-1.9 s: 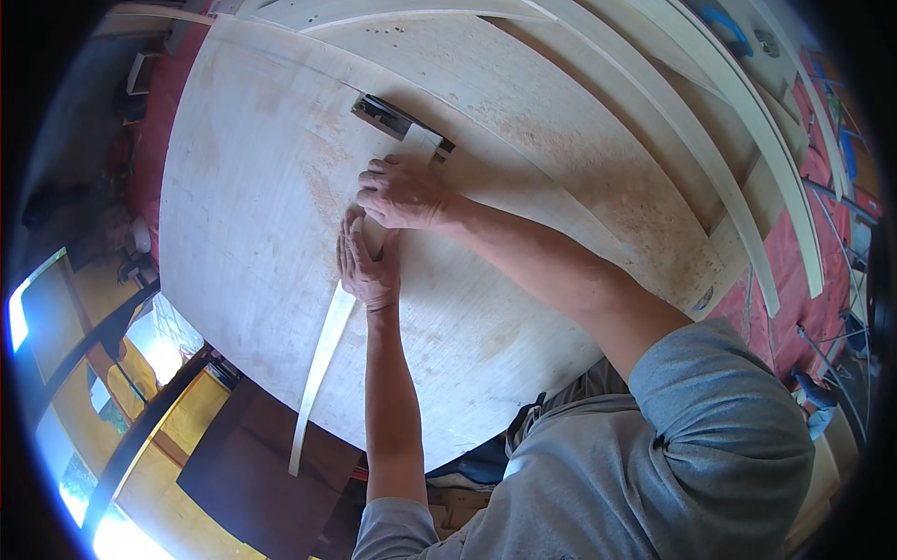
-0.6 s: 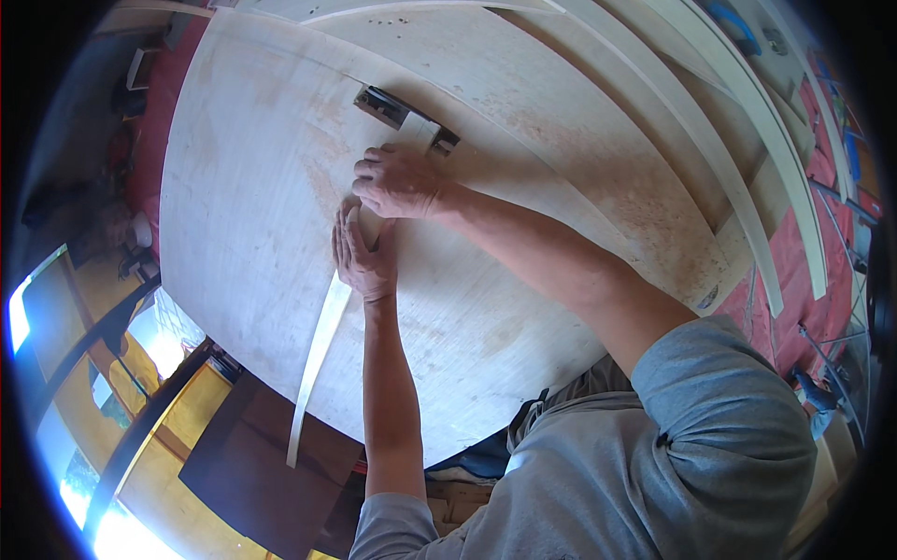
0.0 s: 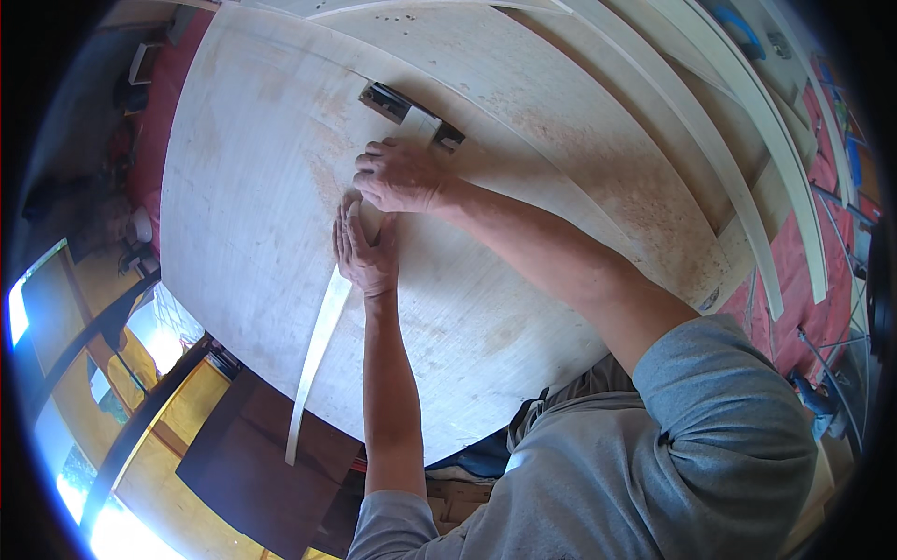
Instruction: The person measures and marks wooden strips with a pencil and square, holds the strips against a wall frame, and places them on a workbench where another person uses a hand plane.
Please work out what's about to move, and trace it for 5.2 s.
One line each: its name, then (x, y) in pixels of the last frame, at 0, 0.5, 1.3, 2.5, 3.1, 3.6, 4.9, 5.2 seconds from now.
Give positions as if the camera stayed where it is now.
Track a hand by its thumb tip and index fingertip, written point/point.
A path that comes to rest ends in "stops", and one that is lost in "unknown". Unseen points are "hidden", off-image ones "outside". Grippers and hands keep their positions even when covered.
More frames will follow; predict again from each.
long pale wooden strip: (343, 280) (341, 279) (341, 276) (367, 281) (363, 286) (364, 284) (359, 276) (356, 275)
left hand: (392, 210)/(359, 199) (392, 208)/(357, 198) (386, 204)/(352, 197) (401, 249)/(363, 239) (384, 277)/(352, 280) (387, 275)/(353, 279) (377, 269)/(345, 271) (373, 268)/(345, 270)
right hand: (366, 190)/(374, 187) (365, 188)/(372, 184) (360, 184)/(368, 184) (390, 205)/(397, 205) (390, 204)/(393, 200) (393, 201)/(396, 197) (378, 193)/(384, 191) (377, 193)/(383, 190)

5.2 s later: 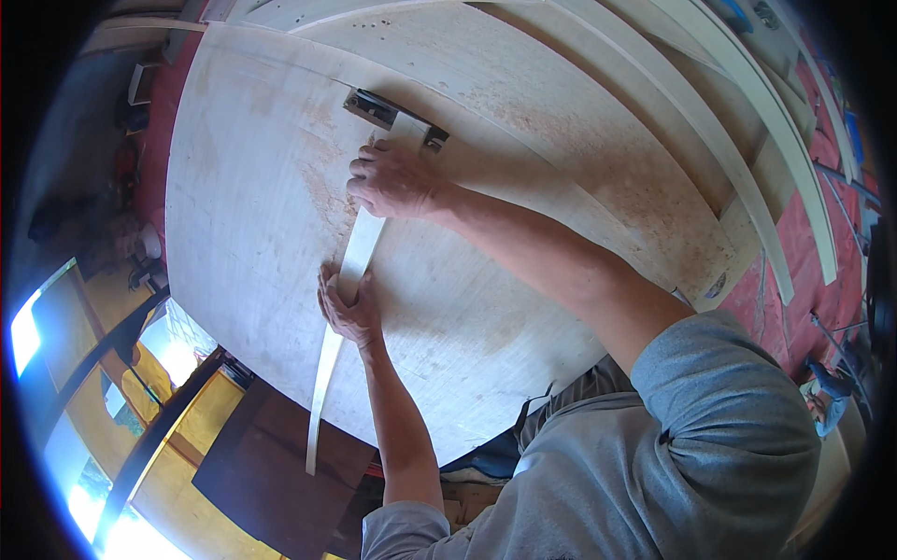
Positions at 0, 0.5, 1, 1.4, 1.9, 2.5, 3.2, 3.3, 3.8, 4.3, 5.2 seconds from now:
long pale wooden strip: (349, 280) (345, 277) (340, 275) (351, 281) (366, 289) (408, 318) (439, 349) (442, 351) (444, 337) (392, 310) (351, 280)
left hand: (367, 272)/(339, 276) (365, 269)/(334, 272) (360, 265)/(330, 269) (372, 273)/(340, 277) (386, 284)/(353, 289) (404, 341)/(383, 334) (415, 334)/(436, 356) (423, 342)/(448, 360) (463, 360)/(428, 328) (408, 328)/(376, 299) (368, 282)/(334, 271)
right hand: (363, 197)/(369, 194) (358, 191)/(366, 190) (355, 187)/(361, 185) (371, 195)/(373, 192) (382, 207)/(389, 204) (420, 284)/(426, 278) (453, 313)/(459, 308) (459, 301)/(466, 298) (440, 259)/(447, 259) (421, 289)/(410, 257) (386, 240)/(363, 205)

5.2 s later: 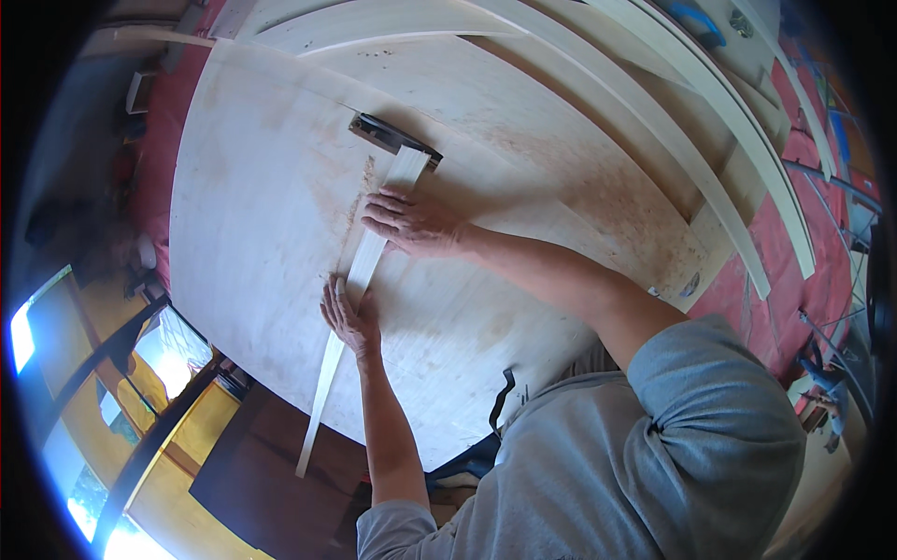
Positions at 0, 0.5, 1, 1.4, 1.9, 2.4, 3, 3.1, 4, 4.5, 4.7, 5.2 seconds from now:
long pale wooden strip: (356, 287) (350, 282) (340, 277) (338, 278) (336, 278) (335, 275) (333, 272) (332, 272) (327, 271) (327, 266) (326, 270) (362, 319)
left hand: (370, 290)/(339, 279) (363, 288)/(334, 279) (355, 281)/(327, 272) (354, 279)/(325, 270) (354, 278)/(325, 269) (351, 277)/(323, 268) (348, 274)/(320, 266) (347, 274)/(320, 266) (344, 272)/(316, 264) (340, 269)/(314, 262) (333, 277)/(312, 267) (340, 337)/(351, 321)
right hand: (389, 250)/(368, 219) (386, 249)/(368, 218) (385, 242)/(367, 212) (383, 239)/(363, 210) (381, 238)/(362, 210) (379, 236)/(360, 208) (375, 235)/(358, 206) (375, 235)/(358, 206) (370, 231)/(353, 204) (369, 229)/(352, 203) (366, 234)/(353, 207) (390, 298)/(408, 288)

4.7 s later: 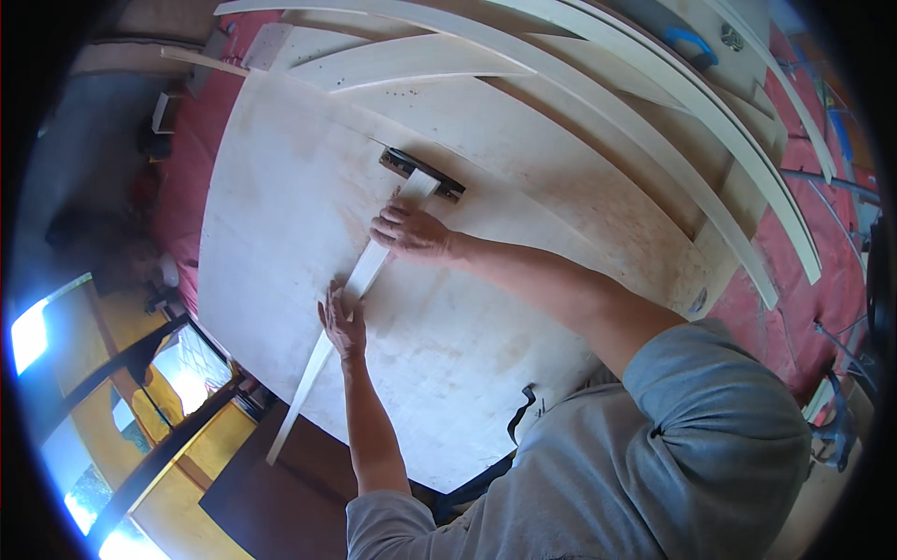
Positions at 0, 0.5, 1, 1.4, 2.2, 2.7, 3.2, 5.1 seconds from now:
long pale wooden strip: (353, 291) (388, 335) (451, 401) (519, 432) (525, 345) (508, 348) (480, 363) (719, 363)
left hand: (359, 299)/(339, 289) (366, 352)/(376, 340) (433, 415)/(436, 400) (501, 421)/(498, 417) (544, 345)/(532, 333) (512, 354)/(506, 348) (483, 371)/(477, 359) (719, 375)/(718, 355)
right hand: (391, 258)/(380, 233) (415, 314)/(432, 306) (456, 385)/(476, 357) (538, 456)/(550, 442) (642, 388)/(643, 387) (662, 349)/(660, 354) (655, 300)/(652, 308) (702, 386)/(699, 383)

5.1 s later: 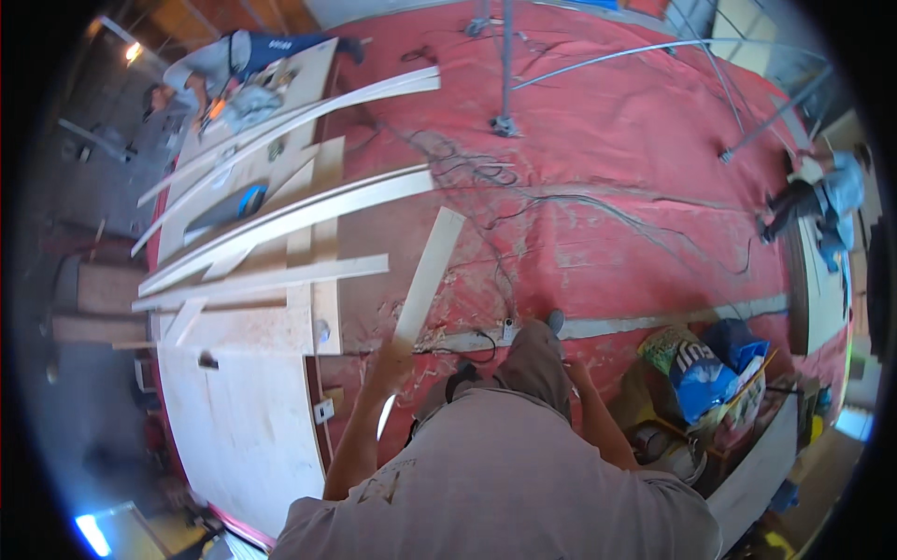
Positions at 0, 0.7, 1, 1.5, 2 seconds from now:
long pale wooden strip: (399, 350) (545, 123) (517, 71) outside outside
left hand: (410, 359)/(398, 345) (569, 121)/(538, 113) (541, 66)/(511, 66) outside outside
right hand: (560, 365)/(560, 364) (646, 271)/(643, 272) (620, 240)/(617, 245) (605, 179)/(603, 186) (572, 127)/(569, 131)

